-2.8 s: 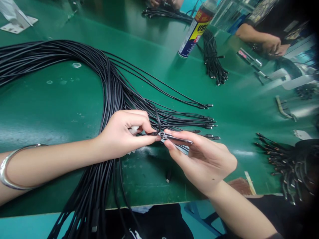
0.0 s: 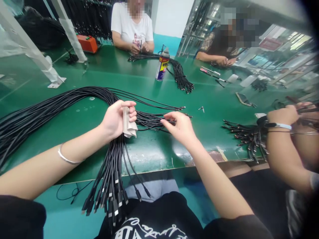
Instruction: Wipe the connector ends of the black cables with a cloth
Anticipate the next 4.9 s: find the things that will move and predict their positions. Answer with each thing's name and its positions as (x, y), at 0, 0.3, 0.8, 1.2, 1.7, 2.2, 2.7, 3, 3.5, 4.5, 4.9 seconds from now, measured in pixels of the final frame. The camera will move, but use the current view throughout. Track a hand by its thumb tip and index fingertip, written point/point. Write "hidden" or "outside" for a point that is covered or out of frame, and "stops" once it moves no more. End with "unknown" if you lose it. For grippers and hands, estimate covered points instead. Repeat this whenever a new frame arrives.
off-white wiping cloth: (129, 125) (139, 139) (152, 164) (189, 162) (184, 124) (160, 118) (159, 119) (161, 117) (162, 113) (162, 119) (159, 120)
black cable: hidden hidden hidden (147, 196) (170, 120) (158, 107) (158, 109) (153, 102) (150, 99) (158, 112) (157, 112)
left hand: (131, 106)/(134, 107) (142, 132)/(148, 121) (159, 163)/(154, 151) (147, 197)/(146, 194) (173, 121)/(168, 127) (161, 108)/(158, 114) (163, 111)/(158, 116) (162, 107)/(156, 108) (159, 103)/(149, 107) (165, 109)/(157, 118) (164, 110)/(155, 120)
right hand: (162, 121)/(162, 118) (137, 154)/(140, 134) (169, 164)/(163, 162) (211, 164)/(199, 157) (199, 117)/(192, 115) (172, 103)/(165, 108) (162, 113)/(164, 105) (167, 109)/(165, 104) (172, 107)/(169, 110) (170, 108)/(164, 107) (166, 108)/(165, 108)

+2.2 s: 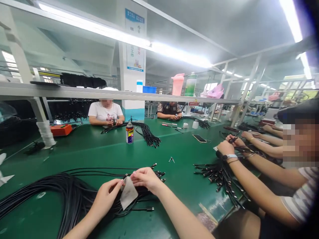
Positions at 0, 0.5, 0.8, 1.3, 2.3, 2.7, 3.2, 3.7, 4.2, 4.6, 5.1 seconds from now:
off-white wiping cloth: (129, 193) (127, 195) (129, 191) (129, 186) (129, 195) (126, 197) (127, 197) (130, 200) (130, 200) (128, 196) (129, 184)
black cable: (123, 181) (123, 182) (116, 177) (112, 176) (123, 187) (122, 187) (123, 188) (126, 184) (124, 182) (122, 182) (126, 186)
left hand: (125, 182)/(126, 189) (127, 184)/(125, 191) (125, 181)/(122, 182) (121, 178)/(113, 185) (127, 182)/(125, 195) (127, 184)/(123, 199) (127, 186)/(125, 197) (125, 185)/(120, 200) (127, 179)/(122, 193) (125, 179)/(121, 193) (127, 182)/(124, 196)
right hand: (134, 173)/(131, 178) (125, 189)/(130, 176) (129, 182)/(129, 175) (134, 178)/(134, 181) (132, 180)/(126, 180) (128, 181)/(130, 179) (130, 179)/(127, 173) (135, 174)/(132, 170) (136, 175)/(136, 170) (132, 185)/(132, 188) (134, 177)/(129, 183)

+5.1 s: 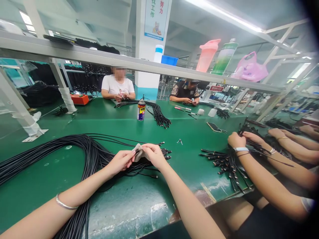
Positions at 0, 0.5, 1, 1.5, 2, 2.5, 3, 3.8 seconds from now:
off-white wiping cloth: (138, 152) (139, 156) (141, 162) (136, 156) (139, 159) (143, 153) (137, 151) (139, 160)
black cable: (136, 153) (135, 152) (136, 154) (126, 146) (123, 144) (138, 157) (134, 154) (134, 157)
left hand: (137, 151)/(133, 161) (136, 150)/(134, 159) (137, 151)/(134, 160) (137, 152)/(127, 154) (133, 149)/(123, 151) (139, 154)/(136, 164) (137, 152)/(135, 161) (138, 155)/(135, 164)
right hand: (143, 148)/(138, 152) (143, 149)/(138, 148) (139, 153)/(137, 145) (140, 155)/(140, 156) (141, 151)/(142, 155) (142, 148)/(140, 149) (140, 151)/(136, 152) (138, 151)/(140, 154)

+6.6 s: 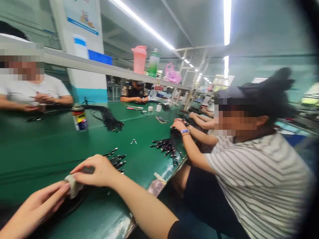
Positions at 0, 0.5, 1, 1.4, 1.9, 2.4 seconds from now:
off-white wiping cloth: (73, 186) (71, 186) (72, 187) (67, 191) stops
black cable: hidden (60, 184) (59, 183) (55, 186) (50, 187) (54, 189)

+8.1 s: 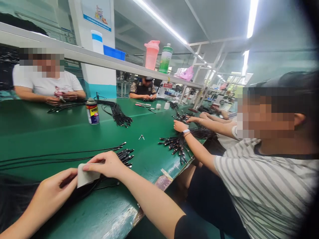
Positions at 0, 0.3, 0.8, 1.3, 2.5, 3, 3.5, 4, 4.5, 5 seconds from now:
off-white wiping cloth: (87, 175) (90, 169) (92, 163) (113, 148) (112, 147) (100, 160) (97, 163) (97, 161) stops
black cable: hidden (78, 172) (83, 166) (86, 157) (98, 150) (91, 158) (87, 162) (88, 161) stops
right hand: (82, 169)/(85, 167) (90, 158)/(93, 160) (95, 152)/(94, 157) (115, 137)/(116, 138) (116, 136)/(109, 140) (97, 151)/(97, 152) (93, 159)/(97, 156) (95, 154)/(97, 156) (97, 155)/(97, 154) (98, 154)/(95, 154)

